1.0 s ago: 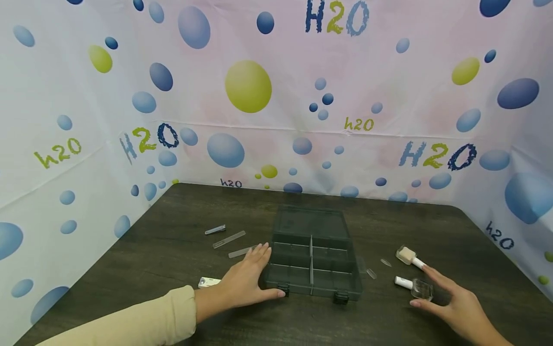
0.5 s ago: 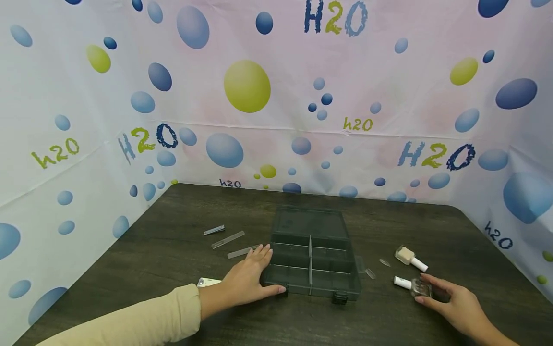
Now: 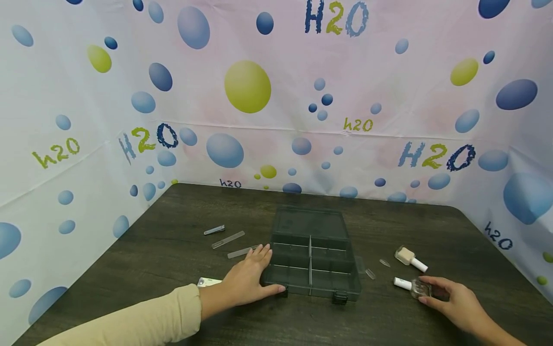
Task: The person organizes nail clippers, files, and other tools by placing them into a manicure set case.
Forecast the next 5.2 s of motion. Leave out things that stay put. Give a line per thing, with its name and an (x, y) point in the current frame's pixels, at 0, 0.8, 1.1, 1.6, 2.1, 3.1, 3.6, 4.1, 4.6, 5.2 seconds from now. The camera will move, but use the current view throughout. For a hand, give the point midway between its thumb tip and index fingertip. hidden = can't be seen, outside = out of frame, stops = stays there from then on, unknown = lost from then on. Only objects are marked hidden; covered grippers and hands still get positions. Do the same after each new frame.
clear nail polish bottle with white cap: (415, 286) (400, 266) (381, 256) (346, 243) (332, 247) stops
right hand: (419, 289) (405, 271) (385, 260) (351, 247) (336, 249) (335, 251) (359, 242) (407, 250) (418, 259) unknown

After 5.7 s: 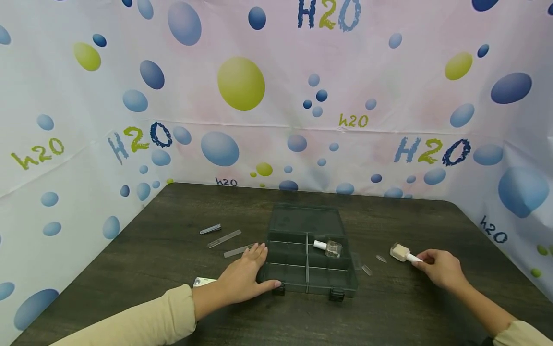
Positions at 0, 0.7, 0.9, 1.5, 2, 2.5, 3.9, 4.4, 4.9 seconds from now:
beige nail polish bottle with white cap: (405, 255) (397, 248) (394, 246) (365, 243) (338, 242) (324, 248) (324, 253) stops
right hand: (417, 262) (409, 254) (406, 252) (375, 248) (348, 244) (332, 248) (329, 254) (363, 247) (373, 268)

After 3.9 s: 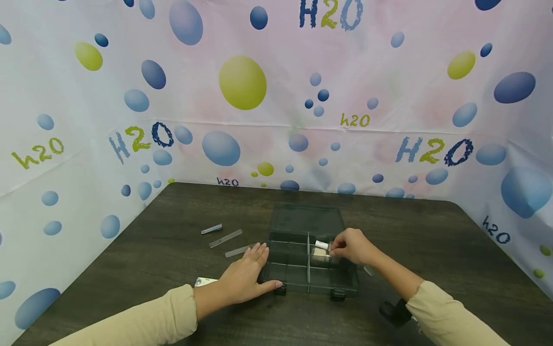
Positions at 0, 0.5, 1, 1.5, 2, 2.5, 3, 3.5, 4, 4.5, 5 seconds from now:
clear artificial nail tip: (368, 271) (368, 271) (368, 271) (368, 270) (368, 270) (375, 260) (369, 249) (345, 253) (322, 269) (317, 275) (320, 277)
right hand: (330, 254) (364, 248) (374, 269) (371, 275) (372, 275) (378, 267) (371, 254) (348, 257) (325, 272) (319, 278) (329, 265)

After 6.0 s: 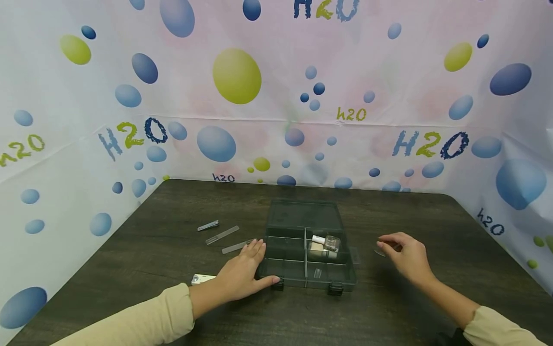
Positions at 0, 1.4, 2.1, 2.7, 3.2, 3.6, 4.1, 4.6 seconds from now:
clear artificial nail tip: (380, 253) (378, 254) (369, 252) (354, 256) (335, 261) (327, 273) (330, 272) (332, 271)
right hand: (379, 244) (381, 257) (371, 255) (356, 260) (336, 266) (328, 276) (327, 267) (339, 263)

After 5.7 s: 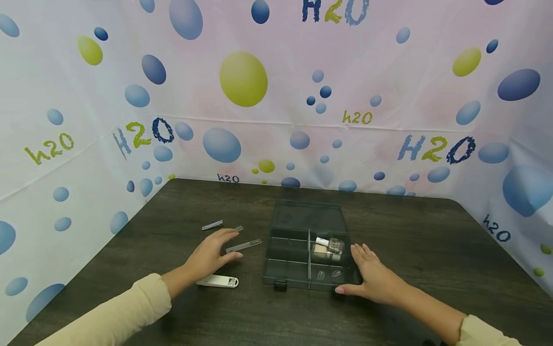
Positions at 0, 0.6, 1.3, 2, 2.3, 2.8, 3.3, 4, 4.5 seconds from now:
transparent glass nail file: (244, 246) (244, 246) (244, 248) (248, 239) (252, 233) (272, 232) (287, 236) (290, 242) (290, 244)
left hand: (241, 246) (231, 253) (231, 251) (233, 244) (238, 240) (258, 236) (274, 236) (277, 241) (278, 243)

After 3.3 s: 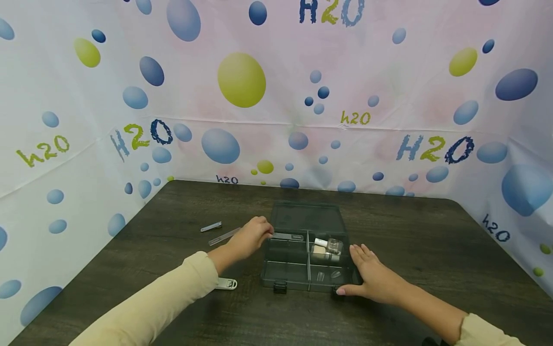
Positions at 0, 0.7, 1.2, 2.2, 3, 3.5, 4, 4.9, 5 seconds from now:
left hand: (272, 237) (276, 243) (277, 244) (242, 230) (213, 242) (212, 245) (210, 244) (209, 240) (210, 239)

